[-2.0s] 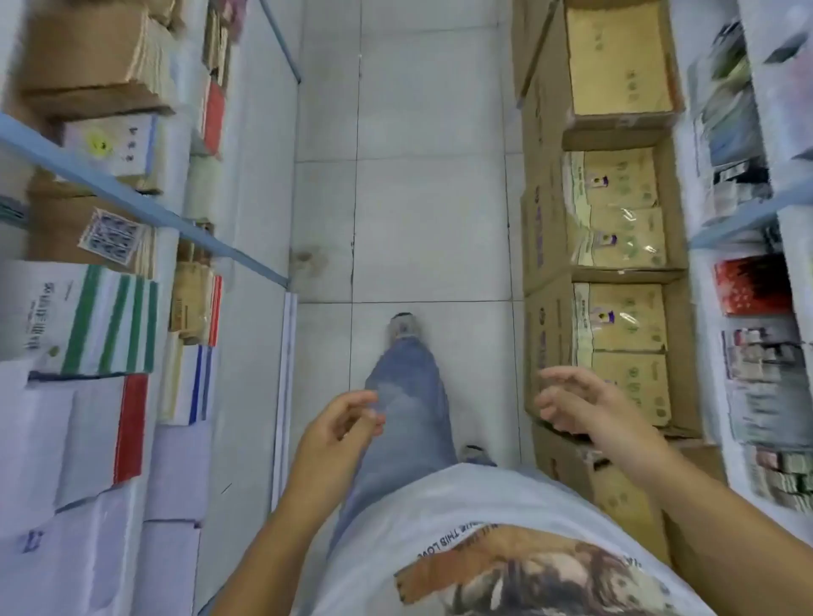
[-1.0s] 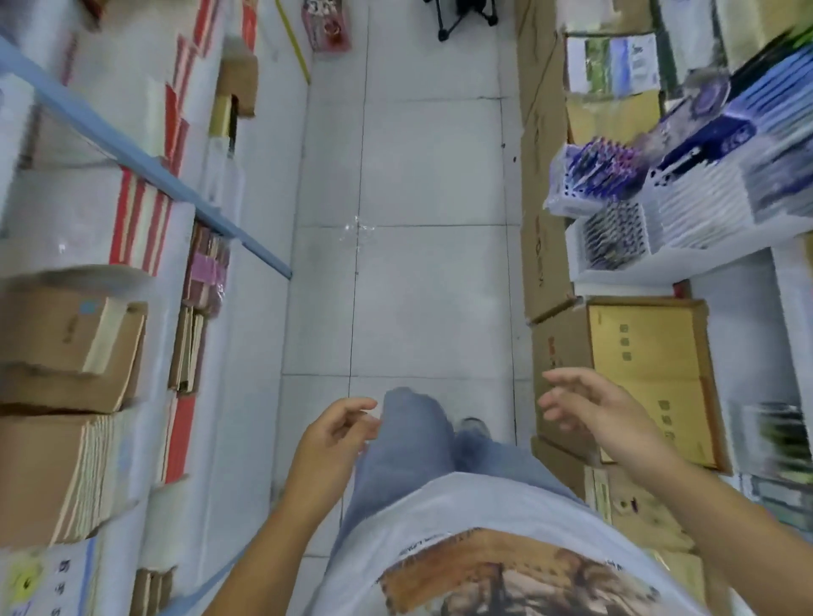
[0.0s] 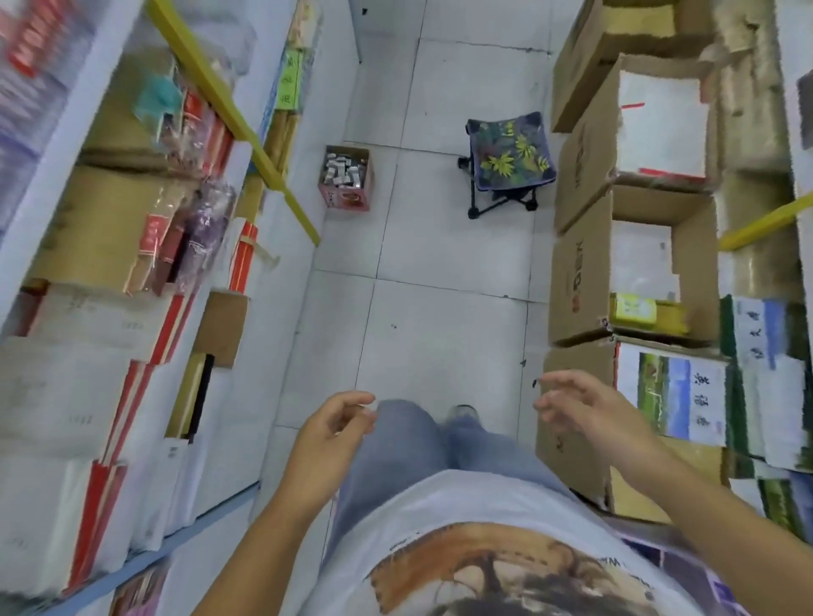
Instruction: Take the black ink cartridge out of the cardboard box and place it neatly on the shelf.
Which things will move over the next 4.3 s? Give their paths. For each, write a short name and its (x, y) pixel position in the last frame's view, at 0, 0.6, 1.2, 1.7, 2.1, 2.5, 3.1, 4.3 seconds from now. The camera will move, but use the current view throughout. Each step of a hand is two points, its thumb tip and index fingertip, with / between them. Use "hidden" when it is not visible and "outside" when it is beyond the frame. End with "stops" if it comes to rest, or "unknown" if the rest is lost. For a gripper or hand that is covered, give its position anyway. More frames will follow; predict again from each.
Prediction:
left hand: (365, 414)/(376, 400) (350, 136)/(357, 125) (339, 62)/(341, 46) (326, 27)/(322, 12) (346, 90)/(343, 86) (351, 172)/(344, 181) (353, 193)/(346, 188) (339, 176)/(329, 182)
right hand: (551, 394)/(538, 381) (488, 128)/(481, 123) outside outside (343, 23)/(340, 34) (345, 145)/(334, 149) (345, 184)/(328, 179) (343, 169)/(328, 166)

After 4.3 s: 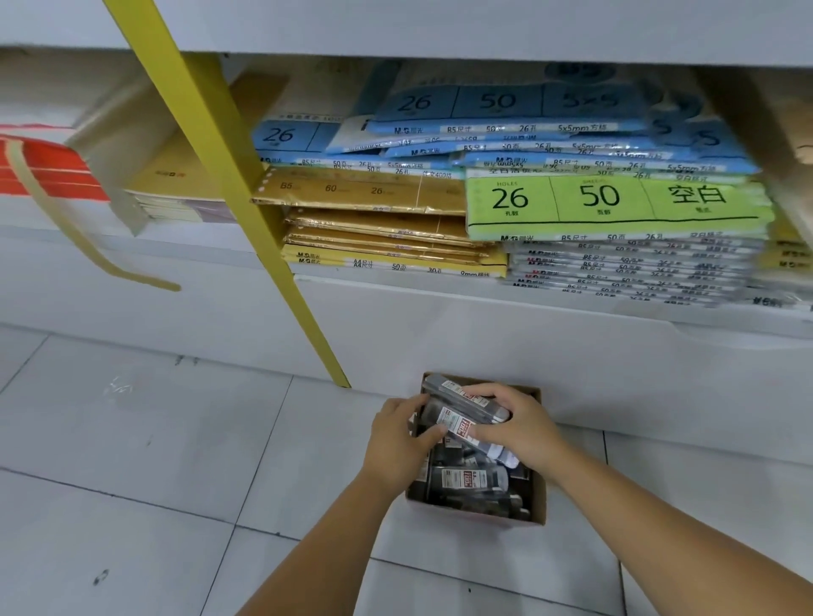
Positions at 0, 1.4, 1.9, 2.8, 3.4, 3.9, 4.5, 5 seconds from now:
black refill case with red-white label: hidden (564, 260) (520, 142) outside outside outside hidden hidden
left hand: (445, 422)/(431, 397) (388, 208)/(365, 179) (444, 288)/(447, 238) outside outside outside outside outside
right hand: (468, 433)/(461, 391) (533, 215)/(520, 97) (471, 178)/(429, 75) outside outside outside outside outside

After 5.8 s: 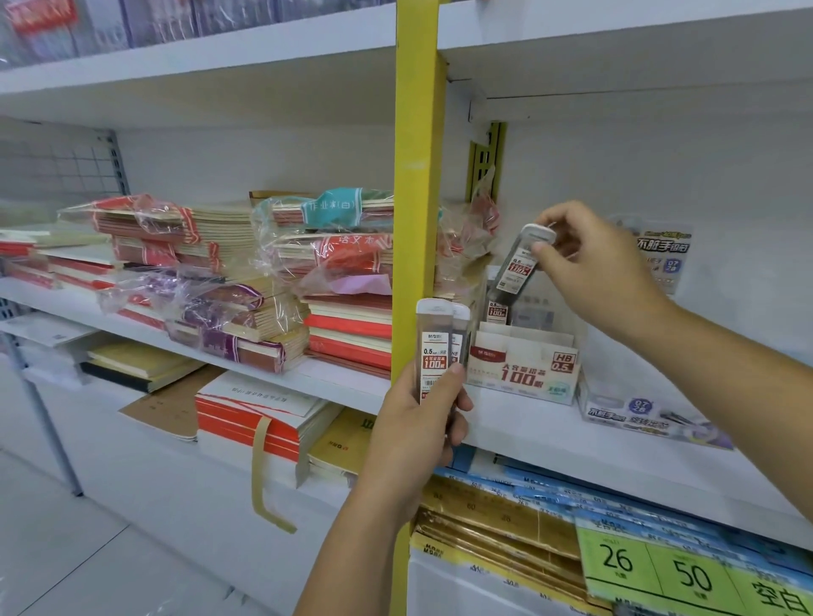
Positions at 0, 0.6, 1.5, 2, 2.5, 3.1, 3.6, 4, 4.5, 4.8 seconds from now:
black refill case with red-white label: (518, 267) (500, 305) (498, 309) hidden hidden hidden hidden hidden hidden hidden
black refill case with red-white label: (433, 356) (444, 363) (529, 261) (500, 296) stops
black refill case with red-white label: (459, 349) (454, 354) (446, 362) (443, 364) (482, 355) (545, 283) (529, 305) (537, 311) stops
left hand: (458, 362)/(468, 367) (459, 369)/(464, 354) (449, 364)/(467, 360) (445, 364)/(460, 359) (480, 352)/(500, 349) (535, 378)/(520, 319) (538, 382)/(523, 322) (553, 454)/(549, 404) outside outside
right hand: (532, 241)/(532, 229) (503, 276)/(506, 263) (538, 238)/(543, 221) (498, 278)/(504, 257) (503, 303)/(487, 283) (560, 258)/(556, 242) (535, 276)/(534, 260) (625, 327)/(626, 308) outside outside

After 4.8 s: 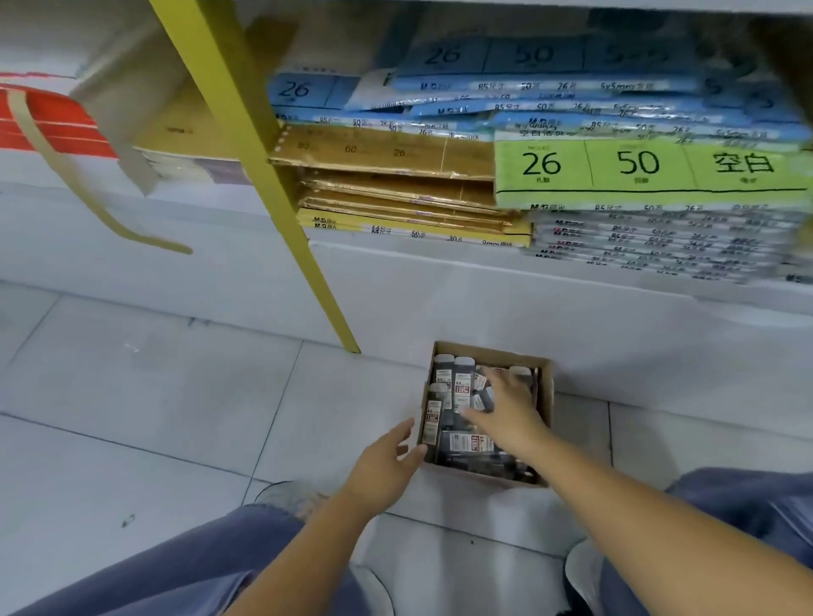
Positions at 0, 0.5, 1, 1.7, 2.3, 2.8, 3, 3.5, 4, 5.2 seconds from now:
black refill case with red-white label: hidden hidden hidden hidden (508, 354) (617, 12) outside hidden outside hidden
black refill case with red-white label: (433, 419) (433, 419) (436, 418) (439, 410) (472, 372) (501, 45) outside outside outside hidden
left hand: (425, 441)/(411, 413) (421, 449)/(429, 416) (421, 447)/(427, 415) (424, 448)/(429, 416) (484, 378)/(490, 359) (574, 103)/(585, 92) outside outside outside outside
right hand: (458, 405)/(481, 363) (439, 389)/(459, 360) (438, 397)/(443, 362) (438, 398)/(438, 362) (474, 355)/(465, 306) outside unknown

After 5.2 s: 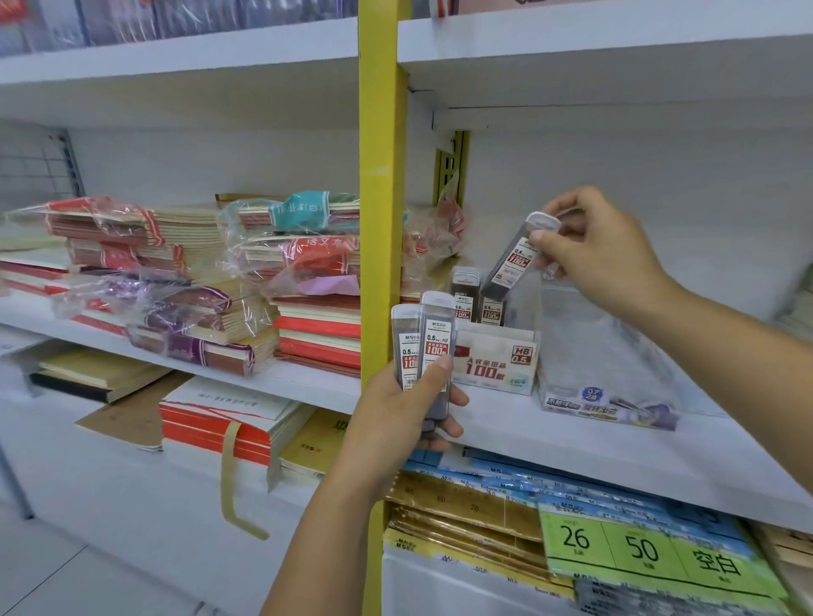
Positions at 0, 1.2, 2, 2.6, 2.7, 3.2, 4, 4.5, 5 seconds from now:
black refill case with red-white label: (517, 259) (497, 283) hidden hidden hidden hidden hidden hidden hidden
black refill case with red-white label: (436, 348) (466, 354) (494, 288) (492, 305) stops
black refill case with red-white label: hidden hidden (434, 350) (446, 353) (454, 350) (520, 296) (520, 307) hidden hidden
black refill case with red-white label: (408, 354) (426, 358) (410, 363) (422, 366) (427, 367) (431, 367) (442, 355) (486, 341) (529, 290)
left hand: (447, 352)/(457, 355) (473, 367)/(466, 357) (432, 357)/(446, 374) (439, 363)/(449, 352) (445, 362)/(457, 351) (441, 362)/(454, 351) (447, 352)/(460, 345) (489, 343)/(502, 337) (512, 375)/(495, 318)
right hand: (531, 233)/(544, 220) (470, 331)/(468, 311) (499, 272)/(499, 247) (512, 279)/(506, 265) (499, 292)/(486, 283) (543, 259)/(541, 242) (526, 278)/(527, 273) (493, 308)/(482, 284) (536, 272)/(528, 262)

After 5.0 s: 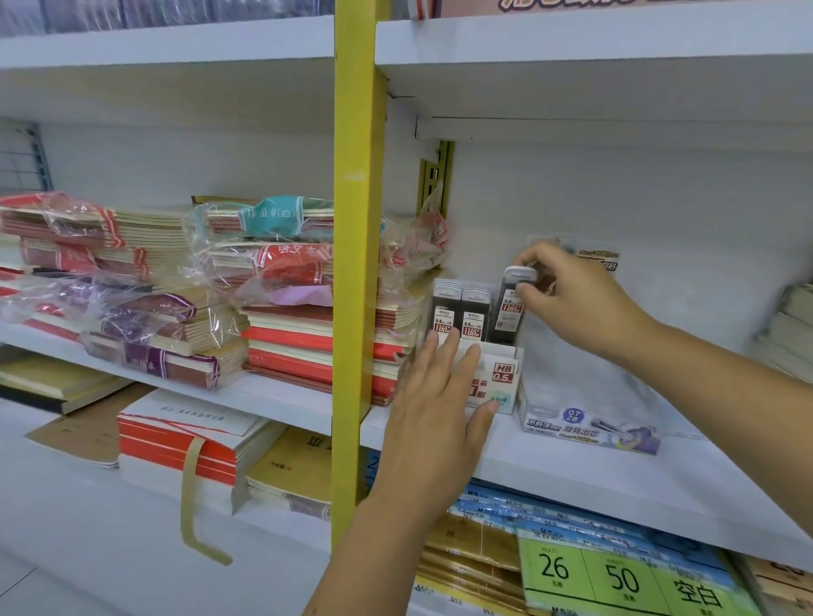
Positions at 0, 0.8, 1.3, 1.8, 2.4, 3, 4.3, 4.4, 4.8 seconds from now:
black refill case with red-white label: (511, 306) (525, 350) hidden hidden hidden hidden hidden hidden hidden
black refill case with red-white label: hidden hidden hidden outside outside outside (541, 296) (527, 290) (504, 322)
bunch of black refill cases: hidden hidden hidden hidden outside outside (429, 396) (430, 387) (429, 385)
left hand: (491, 394)/(475, 334) (496, 522)/(496, 477) outside outside outside outside (431, 399)/(439, 385) (431, 393)/(438, 377) (435, 388)/(442, 374)
right hand: (517, 287)/(509, 277) (584, 393)/(572, 386) outside outside outside outside (551, 271)/(565, 254) (528, 270)/(537, 252) (500, 303)/(505, 287)

